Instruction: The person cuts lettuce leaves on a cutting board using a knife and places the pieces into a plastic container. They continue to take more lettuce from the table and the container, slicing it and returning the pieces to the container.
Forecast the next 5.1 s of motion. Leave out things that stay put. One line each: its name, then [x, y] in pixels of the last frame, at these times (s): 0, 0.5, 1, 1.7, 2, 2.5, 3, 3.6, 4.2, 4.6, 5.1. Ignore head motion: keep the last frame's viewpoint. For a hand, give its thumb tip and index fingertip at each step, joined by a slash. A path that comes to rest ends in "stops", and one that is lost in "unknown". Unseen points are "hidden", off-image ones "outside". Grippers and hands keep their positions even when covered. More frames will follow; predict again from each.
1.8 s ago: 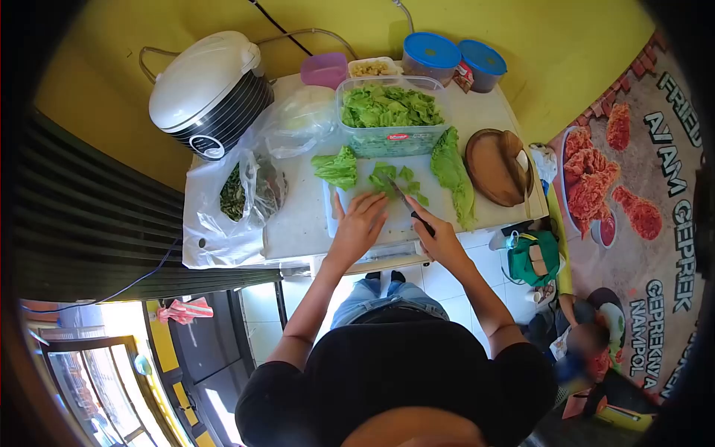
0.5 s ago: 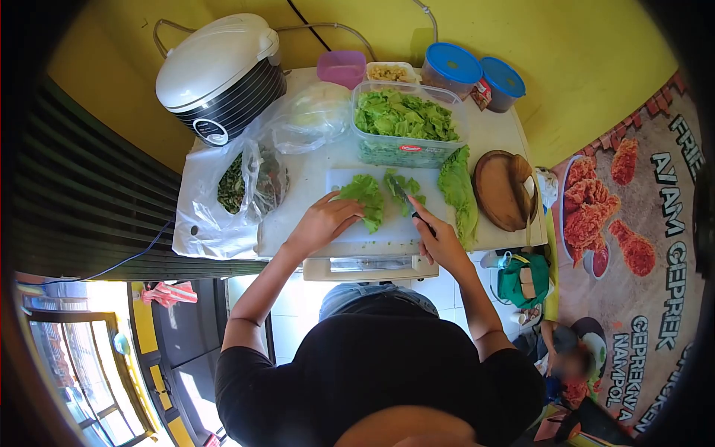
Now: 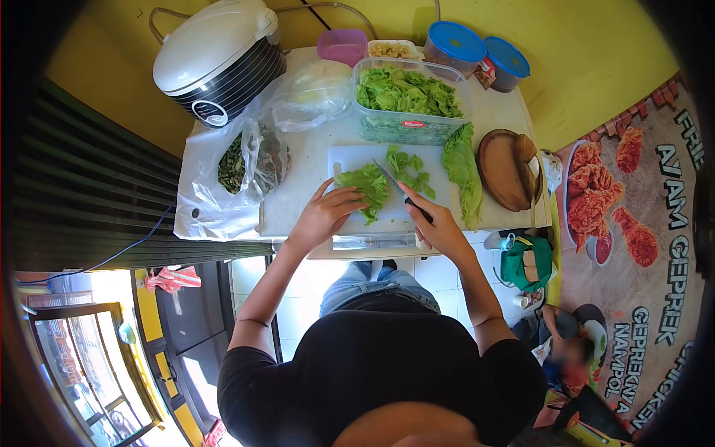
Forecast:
black-handled knife: [404, 194] [405, 204] [375, 202] [384, 206] [376, 199] [405, 231] [419, 207] [410, 199] [411, 199] [398, 201] [394, 197]
green lettuce leaf: [366, 188] [364, 191] [365, 191] [367, 187] [368, 186] [367, 187] [358, 205] [352, 202] [366, 188] stops
frilly lettuce leaf half: hidden hidden hidden hidden hidden [377, 177] [375, 177] [315, 158] stops
left hand: [348, 212]/[365, 205] [342, 212]/[351, 206] [358, 214]/[359, 203] [356, 206]/[358, 195] [356, 208]/[358, 196] [354, 209]/[357, 198] [357, 184]/[360, 172] [331, 191]/[329, 180] [357, 203]/[375, 193] [359, 205]/[371, 195] [356, 208]/[369, 196]
right hand: [407, 210]/[400, 183] [406, 215]/[398, 189] [384, 218]/[372, 191] [391, 220]/[381, 193] [384, 215]/[374, 188] [411, 247]/[402, 221] [420, 225]/[415, 196] [413, 218]/[409, 190] [413, 215]/[411, 188] [403, 217]/[395, 189] [401, 212]/[392, 186]

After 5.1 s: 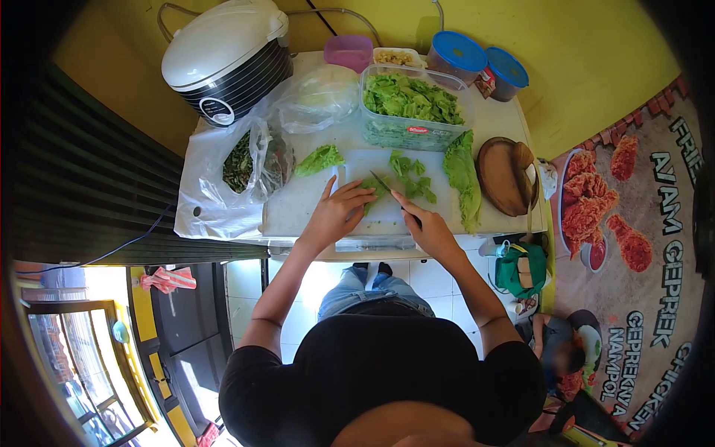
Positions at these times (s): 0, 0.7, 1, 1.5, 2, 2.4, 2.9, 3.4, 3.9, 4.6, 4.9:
black-handled knife: [397, 200] [404, 205] [400, 211] [395, 212] [386, 206] [377, 205] [383, 216] [400, 224] [425, 213] [418, 203] [394, 197]
green lettuce leaf: [372, 189] [372, 193] [369, 193] [365, 188] [363, 188] [364, 189] [365, 190] [352, 196] [382, 186] [374, 176] [370, 175]
left hand: [360, 210]/[372, 199] [377, 204]/[372, 181] [359, 215]/[365, 197] [363, 209]/[366, 194] [360, 218]/[363, 202] [360, 215]/[362, 200] [356, 210]/[359, 201] [344, 211]/[349, 203] [384, 202]/[385, 190] [372, 198]/[377, 184] [370, 196]/[372, 186]
right hand: [404, 215]/[395, 190] [407, 220]/[402, 193] [404, 227]/[399, 200] [398, 228]/[394, 199] [391, 222]/[385, 193] [383, 218]/[375, 191] [390, 235]/[385, 205] [406, 242]/[400, 214] [427, 229]/[424, 200] [419, 217]/[415, 189] [399, 213]/[392, 187]

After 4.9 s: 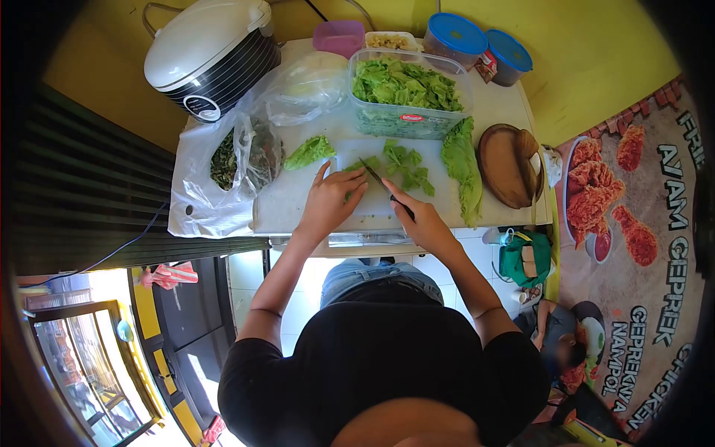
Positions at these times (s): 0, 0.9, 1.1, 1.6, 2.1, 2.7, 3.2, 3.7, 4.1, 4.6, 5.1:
black-handled knife: [388, 190] [397, 187] [397, 192] [390, 192] [384, 188] [399, 206] [400, 198] [384, 192] [386, 200] [404, 197] [394, 212]
green lettuce leaf: [362, 167] [361, 174] [359, 175] [361, 174] [360, 177] [356, 193] [365, 180] [364, 182] [364, 181] stops
left hand: [362, 189]/[365, 178] [367, 191]/[361, 155] [352, 182]/[354, 158] [367, 189]/[363, 169] [364, 197]/[359, 174] [360, 196]/[359, 184] [364, 189]/[366, 169] [358, 190]/[358, 169] [357, 189]/[356, 170] [364, 207]/[369, 196] [363, 211]/[364, 195]
right hand: [394, 207]/[386, 179] [400, 206]/[395, 175] [399, 209]/[394, 179] [391, 210]/[387, 179] [390, 204]/[380, 175] [406, 225]/[397, 196] [403, 216]/[398, 187] [389, 208]/[383, 179] [391, 215]/[385, 185] [408, 214]/[403, 185] [398, 231]/[392, 201]

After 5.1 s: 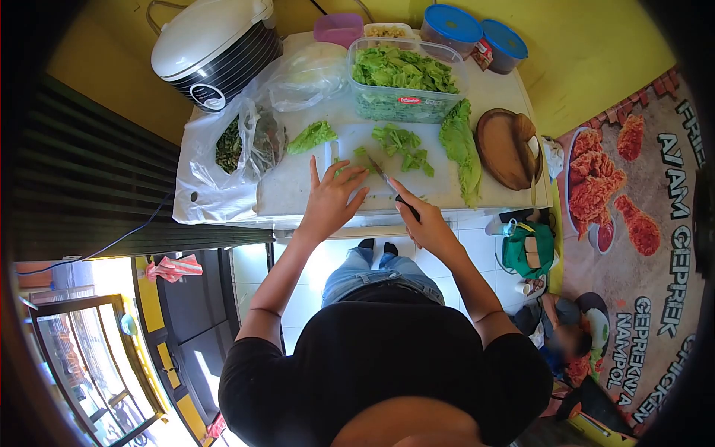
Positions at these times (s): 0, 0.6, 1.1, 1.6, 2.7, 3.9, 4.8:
black-handled knife: [394, 191] [391, 193] [451, 164] [466, 157] [464, 162] [440, 155] [442, 167]
green lettuce leaf: [360, 161] [346, 167] [343, 180] stops
pile of chopped lettuce: [403, 149] [403, 149] [403, 149] [413, 147] [423, 163] [421, 86] hidden
left hand: [365, 192]/[365, 176] [366, 192]/[366, 174] [358, 163]/[359, 138] [394, 150]/[395, 127] [433, 174]/[428, 161] [416, 107]/[426, 102] [409, 82]/[419, 70]
right hand: [399, 209]/[392, 181] [399, 211]/[392, 181] [447, 182]/[449, 156] [462, 176]/[466, 152] [462, 182]/[464, 158] [438, 172]/[438, 150] [439, 186]/[440, 160]

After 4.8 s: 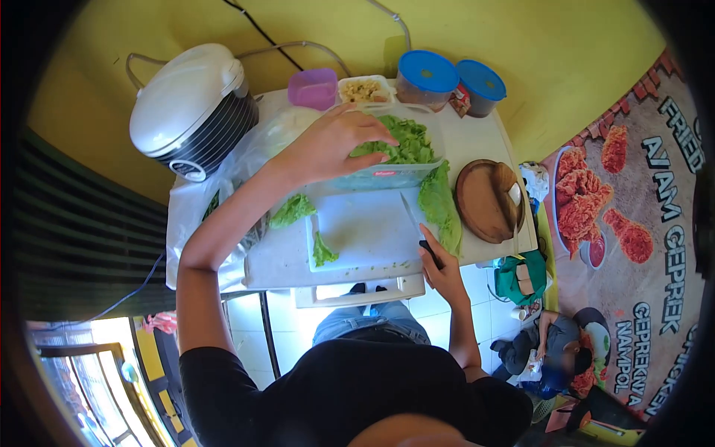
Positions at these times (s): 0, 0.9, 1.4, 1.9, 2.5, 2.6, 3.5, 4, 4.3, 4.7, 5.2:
black-handled knife: [421, 235] [406, 241] [384, 253] [376, 251] [378, 257] [382, 262] [382, 250] [380, 253] [381, 256] [367, 248] [364, 246]
green lettuce leaf: [323, 253] [355, 237] [353, 235] [350, 233] [351, 236] [352, 237] [353, 231] stops
left hand: [381, 163]/[391, 147] [352, 259]/[362, 245] [349, 253]/[361, 238] [346, 255]/[354, 245] [345, 256]/[352, 246] [345, 256]/[352, 246] [336, 236]/[355, 226] [338, 253]/[347, 236] [349, 257]/[348, 238] stops
right hand: [419, 254]/[419, 228] [405, 260]/[403, 233] [390, 270]/[383, 243] [383, 266]/[374, 238] [385, 270]/[376, 244] [387, 280]/[380, 252] [386, 264]/[380, 236] [384, 271]/[378, 244] [382, 270]/[378, 244] [372, 264]/[367, 236] [373, 261]/[366, 234]

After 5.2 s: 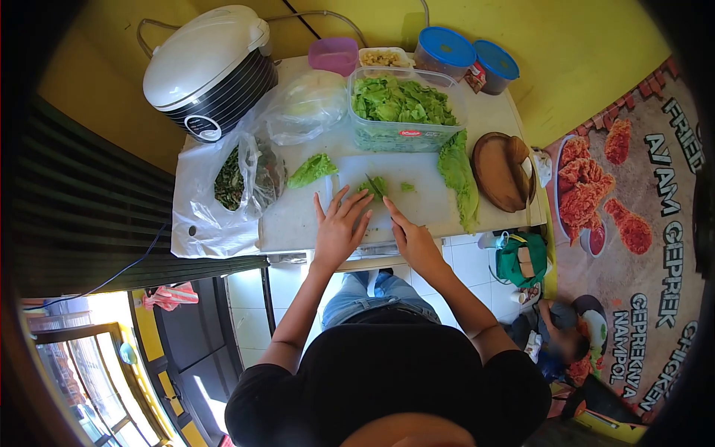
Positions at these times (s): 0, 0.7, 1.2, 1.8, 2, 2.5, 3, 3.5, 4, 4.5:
black-handled knife: [387, 206] [427, 224] [411, 214] [404, 206] [411, 219] [416, 213] [395, 219] [380, 216] [398, 220] [392, 215]
green lettuce leaf: [374, 188] [374, 200] [383, 192] [371, 192] [370, 190] [362, 195] [363, 192] [361, 192] stops
left hand: [368, 215]/[369, 197] [371, 213]/[373, 195] [389, 213]/[394, 197] [377, 216]/[386, 202] [377, 215]/[384, 201] [369, 197]/[370, 176] [363, 217]/[366, 201] [364, 220]/[362, 201] [354, 210]/[358, 198] [344, 208]/[355, 199]
right hand: [394, 222]/[389, 193] [427, 242]/[424, 214] [414, 230]/[412, 203] [409, 227]/[407, 196] [416, 237]/[417, 208] [416, 229]/[413, 201] [398, 235]/[393, 207] [386, 233]/[380, 204] [401, 237]/[395, 209] [400, 228]/[387, 202]

